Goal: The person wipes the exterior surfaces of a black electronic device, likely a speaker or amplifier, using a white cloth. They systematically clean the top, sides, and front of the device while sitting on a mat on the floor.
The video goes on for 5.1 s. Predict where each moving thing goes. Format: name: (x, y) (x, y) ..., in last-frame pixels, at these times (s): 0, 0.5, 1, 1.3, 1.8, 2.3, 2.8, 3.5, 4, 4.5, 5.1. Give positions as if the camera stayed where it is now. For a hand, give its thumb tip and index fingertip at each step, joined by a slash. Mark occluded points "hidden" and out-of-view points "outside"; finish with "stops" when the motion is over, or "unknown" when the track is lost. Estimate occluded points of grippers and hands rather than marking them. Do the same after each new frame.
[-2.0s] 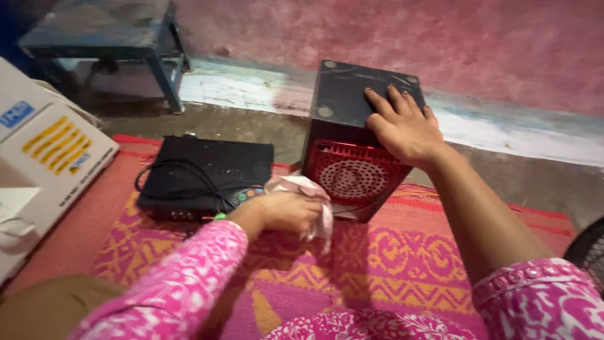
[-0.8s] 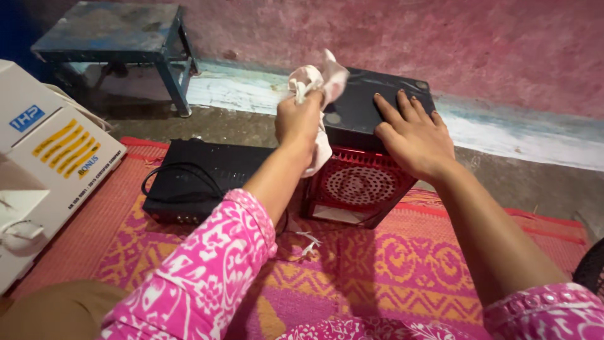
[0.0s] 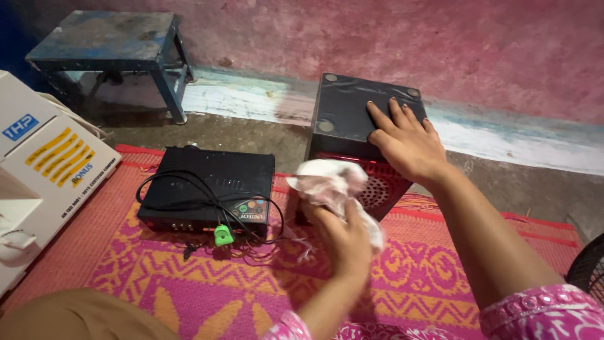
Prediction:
white cloth: (335, 191) (377, 202) (379, 204) (386, 210) (385, 223) (391, 200) (404, 190) (319, 250) (272, 246) (282, 250) (339, 124)
thin black speaker wire: hidden hidden hidden (391, 123) (411, 164) (411, 170) (417, 154) (398, 200) (423, 234) (415, 224) (422, 189)
left hand: (349, 192)/(319, 184) (409, 188)/(392, 186) (397, 196)/(389, 198) (384, 202)/(379, 206) (391, 213)/(380, 206) (404, 201)/(384, 188) (420, 183)/(398, 180) (327, 255)/(330, 241) (274, 257)/(285, 238) (282, 267)/(292, 237) (339, 137)/(323, 86)
right hand: (374, 138)/(372, 102) (375, 138)/(372, 103) (368, 132)/(370, 98) (393, 146)/(420, 106) (400, 190)/(418, 191) (392, 209)/(395, 201) (357, 226)/(353, 216) (383, 188)/(372, 193) (447, 182)/(429, 184) (380, 214)/(364, 221) (437, 162)/(471, 146)

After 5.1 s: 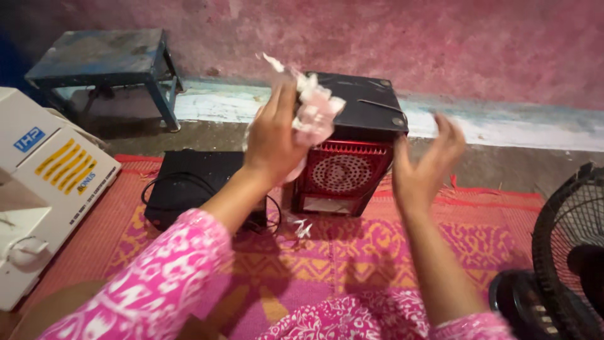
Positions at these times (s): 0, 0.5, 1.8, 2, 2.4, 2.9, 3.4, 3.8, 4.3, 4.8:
white cloth: (310, 113) (336, 100) (339, 200) (321, 207) (324, 209) (313, 203) (306, 219) (305, 217) (289, 170) (287, 90)
black speaker with red grille: (347, 144) (347, 144) (347, 144) (347, 144) (347, 144) (347, 144) (347, 144) (339, 137) (351, 117) (332, 154)
left hand: (312, 125)/(292, 83) (333, 128)/(337, 97) (342, 220)/(341, 215) (317, 222)/(320, 217) (325, 222)/(322, 220) (317, 207)/(315, 197) (317, 207)/(297, 181) (311, 200)/(310, 197) (301, 148)/(286, 143) (334, 80)/(320, 57)
right hand: (398, 141)/(424, 124) (363, 135)/(352, 113) (356, 113)/(352, 86) (357, 113)/(353, 86) (357, 112)/(353, 85) (356, 112)/(354, 84) (351, 104)/(367, 85) (350, 99)/(373, 83) (427, 101)/(421, 97) (380, 189)/(367, 185)

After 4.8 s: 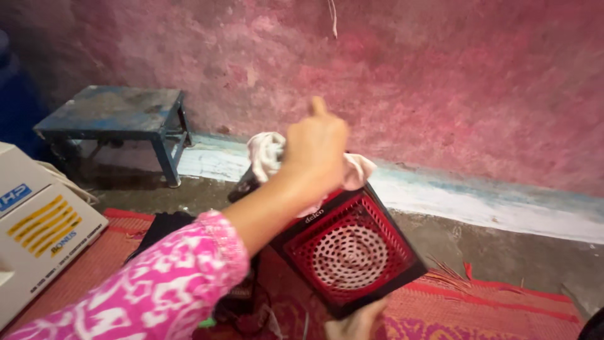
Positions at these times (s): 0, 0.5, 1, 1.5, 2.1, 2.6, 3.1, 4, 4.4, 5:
white cloth: (288, 165) (350, 174) (360, 214) (351, 231) (339, 224) (345, 156) (332, 185) (323, 188) (336, 172) (332, 205)
black speaker with red grille: (332, 231) (342, 210) (345, 221) (352, 236) (346, 244) stops
left hand: (340, 161)/(327, 135) (397, 199)/(398, 173) (413, 229)/(409, 216) (395, 260)/(399, 249) (367, 225)/(360, 196) (364, 155)/(344, 147) (356, 216)/(340, 197) (351, 204)/(339, 188) (354, 180)/(341, 163) (351, 200)/(311, 176)
right hand: (384, 275)/(369, 265) (358, 276)/(344, 276) (372, 295)/(358, 294) (418, 206)/(417, 188) (376, 216)/(378, 186) (376, 205)/(379, 181) (363, 207)/(372, 180) (368, 194)/(371, 170) (373, 196)/(375, 172) (366, 194)/(378, 170)

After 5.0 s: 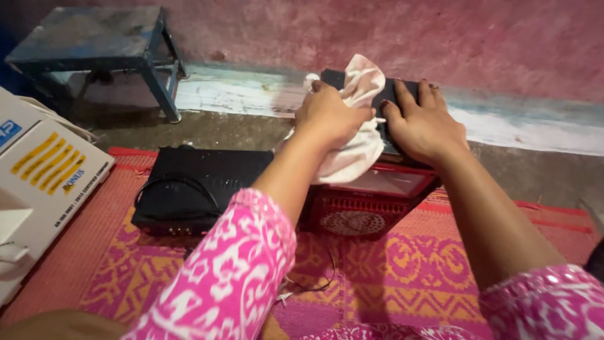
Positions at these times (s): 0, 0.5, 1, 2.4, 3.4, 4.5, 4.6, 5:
white cloth: (349, 123) (330, 124) (318, 122) (348, 195) (390, 194) (357, 195) (361, 198) (391, 202)
left hand: (371, 114)/(323, 92) (344, 107)/(344, 115) (315, 112)/(312, 122) (404, 191)/(390, 167) (377, 213)/(409, 192) (347, 217)/(348, 204) (358, 216)/(358, 204) (379, 218)/(391, 198)
right hand: (388, 106)/(401, 79) (386, 105)/(401, 77) (388, 101)/(402, 75) (384, 93)/(399, 68) stops

